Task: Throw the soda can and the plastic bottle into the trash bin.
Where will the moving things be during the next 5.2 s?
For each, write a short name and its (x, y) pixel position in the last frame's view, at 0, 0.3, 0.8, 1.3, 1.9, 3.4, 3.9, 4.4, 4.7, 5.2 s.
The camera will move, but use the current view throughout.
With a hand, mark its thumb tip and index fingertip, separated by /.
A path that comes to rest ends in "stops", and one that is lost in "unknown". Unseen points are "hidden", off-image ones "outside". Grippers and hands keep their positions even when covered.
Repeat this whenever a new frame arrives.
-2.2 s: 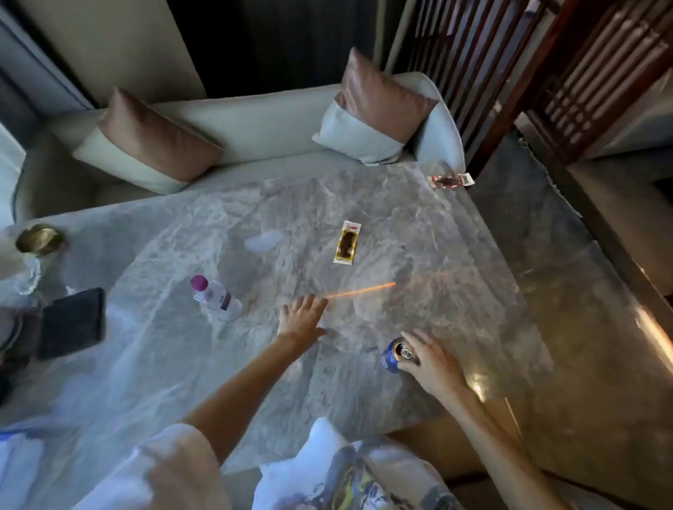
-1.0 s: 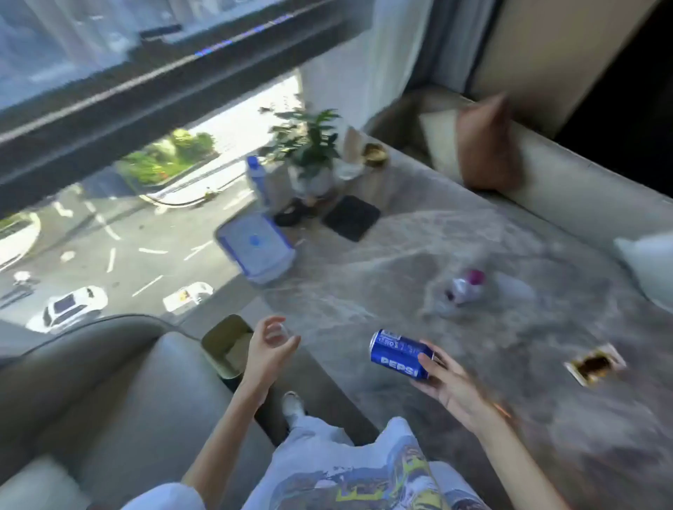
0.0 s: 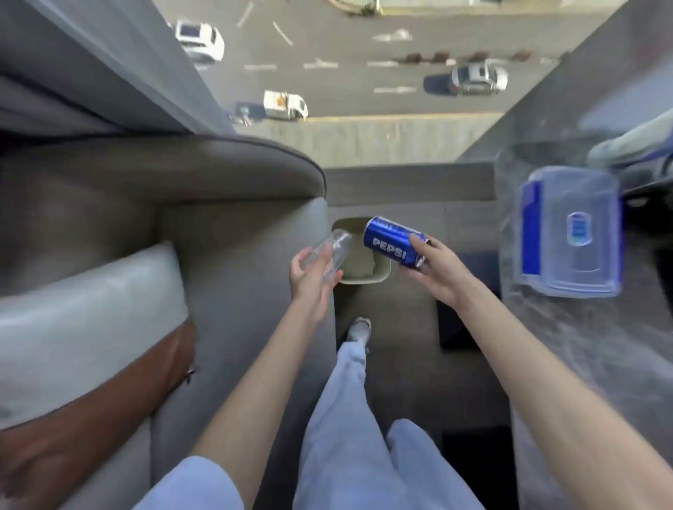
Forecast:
blue Pepsi can: (395, 242) (386, 256) (365, 259) stops
clear plastic cup: (328, 252) (349, 249) hidden hidden hidden hidden hidden hidden hidden hidden
clear plastic bottle with purple cap: outside outside outside outside outside outside outside (530, 216) (443, 183) (397, 223)
left hand: (332, 248)/(317, 249) (347, 238)/(343, 253) (361, 249)/(350, 252) (373, 288)/(372, 278) outside outside outside (487, 184)/(492, 190) (376, 157)/(388, 173) (353, 214)/(362, 214)
right hand: (410, 238)/(409, 237) (387, 245)/(390, 250) (373, 252)/(388, 253) (408, 290)/(412, 270) outside outside outside (655, 227)/(638, 228) (556, 163)/(529, 164) (444, 203)/(442, 204)

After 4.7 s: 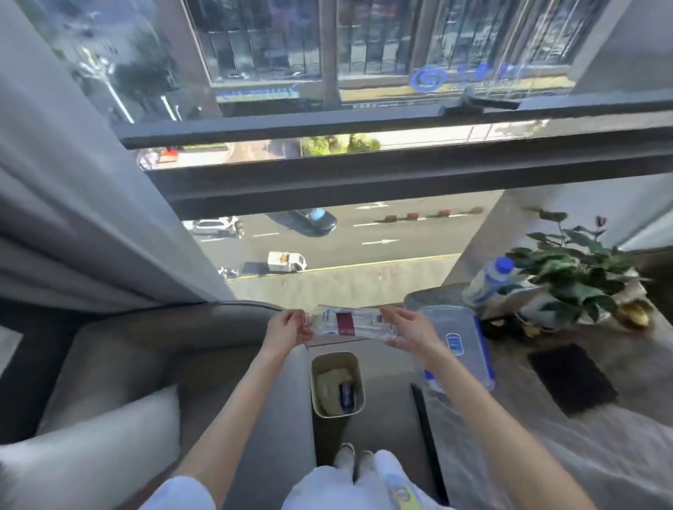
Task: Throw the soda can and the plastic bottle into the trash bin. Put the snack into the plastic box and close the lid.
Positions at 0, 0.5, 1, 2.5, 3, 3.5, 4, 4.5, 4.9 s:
clear plastic bottle with purple cap: (345, 323) (338, 340) (335, 382) hidden hidden hidden hidden hidden hidden
left hand: (300, 314)/(309, 320) (307, 347)/(312, 346) (323, 374)/(324, 369) (529, 467)/(529, 460) outside outside (489, 335)/(484, 338) (434, 312)/(426, 320) (445, 346)/(432, 339)
right hand: (380, 310)/(382, 309) (364, 334)/(368, 335) (353, 390)/(348, 395) outside outside outside (571, 421)/(577, 412) (493, 347)/(493, 344) (490, 358)/(489, 355)

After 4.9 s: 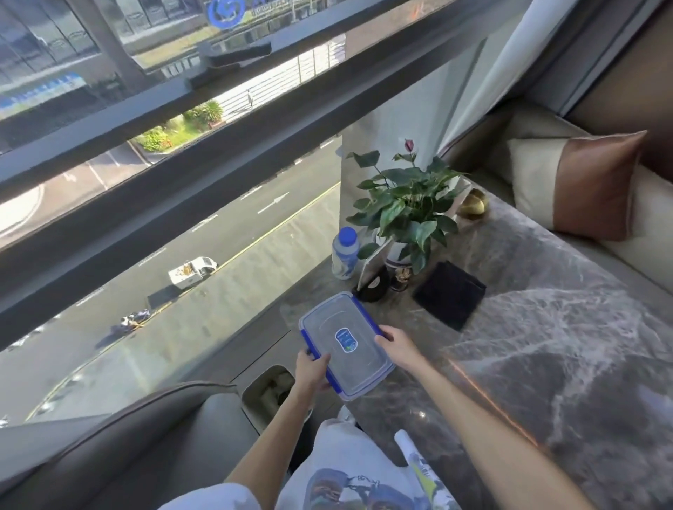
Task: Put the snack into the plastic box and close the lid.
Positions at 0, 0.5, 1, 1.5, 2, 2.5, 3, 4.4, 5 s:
clear plastic box with blue latches: (346, 347) (503, 431) outside outside outside outside outside outside outside
clear plastic lid with blue label: (346, 342) (506, 426) outside outside outside outside outside outside outside
left hand: (332, 353)/(319, 349) (483, 422)/(478, 407) outside/(567, 503) outside (561, 509)/outside (552, 497)/(534, 469) outside/(644, 493) (531, 509)/(524, 471) outside/(534, 468)
right hand: (376, 338)/(377, 329) (544, 470)/(552, 456) outside outside outside outside outside outside outside

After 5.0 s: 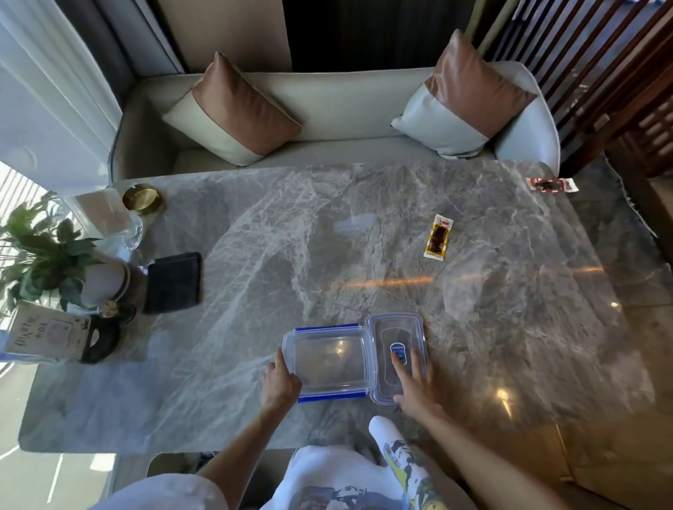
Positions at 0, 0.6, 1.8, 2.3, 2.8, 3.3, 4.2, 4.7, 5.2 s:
yellow snack packet: (437, 238) (437, 238) (440, 244) (488, 241) (558, 184) (546, 189) (526, 270) (425, 309) (357, 374)
red snack packet: (552, 185) (552, 185) (552, 185) (552, 185) hidden hidden (537, 276) (429, 325) (361, 393)
left hand: (291, 378)/(282, 347) (362, 327)/(344, 319) (433, 260)/(425, 252) (483, 245)/(478, 248) (548, 176)/(542, 178) (542, 180)/(534, 174) (527, 262)/(529, 261) (413, 316)/(410, 314) (336, 394)/(344, 408)
right hand: (399, 395)/(399, 351) (465, 334)/(458, 313) (446, 237)/(441, 220) (505, 233)/(508, 224) (584, 176)/(590, 175) (575, 178)/(577, 176) (569, 256)/(563, 248) (468, 307)/(466, 304) (399, 381)/(391, 371)

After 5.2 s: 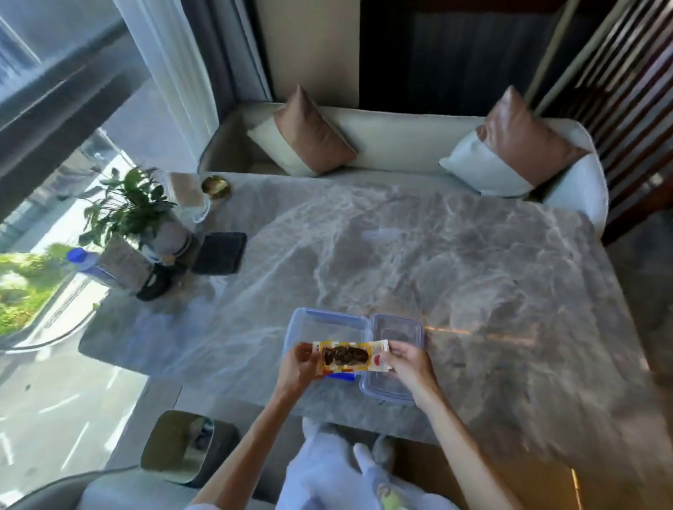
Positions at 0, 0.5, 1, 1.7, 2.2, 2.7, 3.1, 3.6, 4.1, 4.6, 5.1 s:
clear plastic lid with blue label: (394, 355) (394, 355) (394, 355) (394, 355) (395, 357) (426, 288) (322, 302) (325, 341) (323, 333) stops
yellow snack packet: (349, 355) (338, 344) (332, 345) stops
red snack packet: (348, 370) (334, 353) (328, 352) (331, 353) (331, 353) (331, 353) (331, 353) hidden hidden hidden hidden
left hand: (322, 352)/(326, 366) (300, 341)/(311, 344) (299, 335)/(305, 334) (380, 306)/(380, 306) (391, 324)/(399, 317) (396, 266)/(393, 249) (282, 307)/(275, 302) (287, 343)/(287, 337) (286, 331)/(288, 319) (295, 328)/(290, 303) (327, 315)/(330, 301)
right hand: (382, 360)/(377, 350) (357, 348)/(351, 338) (339, 341)/(350, 329) (413, 383)/(410, 384) (399, 411)/(403, 408) (446, 312)/(454, 296) (355, 307)/(360, 292) (359, 347)/(372, 329) (357, 337)/(371, 321) (352, 337)/(368, 311) (326, 348)/(341, 313)

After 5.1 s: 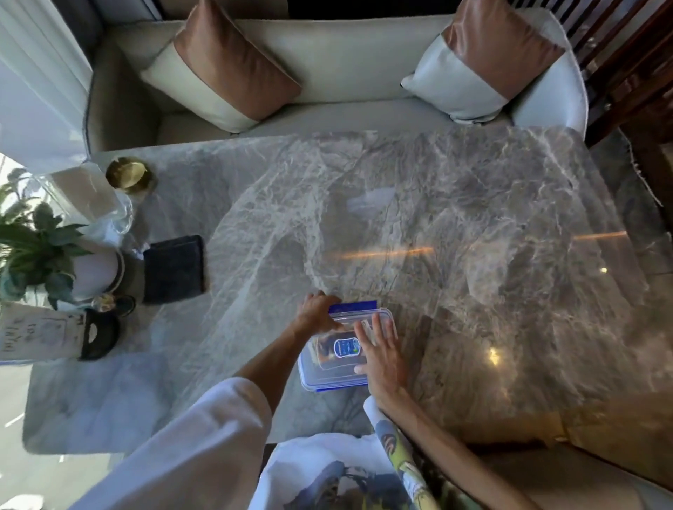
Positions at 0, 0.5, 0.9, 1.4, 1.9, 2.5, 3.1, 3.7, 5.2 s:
clear plastic box with blue latches: (346, 348) (347, 350) (346, 353) (347, 353) (346, 353) (334, 368) (288, 375) (53, 437) (37, 430)
clear plastic lid with blue label: (347, 347) (347, 347) (346, 349) (346, 348) (345, 349) (333, 364) (285, 370) (45, 436) (32, 426)
yellow snack packet: (339, 349) (339, 349) (339, 349) (339, 349) (339, 349) (334, 353) (290, 353) (78, 413) (48, 422)
left hand: (344, 326)/(338, 304) (342, 326)/(341, 303) (333, 396)/(328, 353) (330, 394)/(328, 353) (328, 390)/(330, 352) (313, 365)/(301, 332) (283, 402)/(269, 401) (68, 460)/(73, 469) (64, 442)/(25, 420)
right hand: (354, 366)/(359, 319) (354, 366)/(358, 319) (367, 379)/(379, 369) (374, 385)/(379, 384) (368, 403)/(362, 358) (358, 368)/(354, 344) (312, 381)/(314, 355) (80, 411)/(78, 387) (102, 404)/(55, 399)

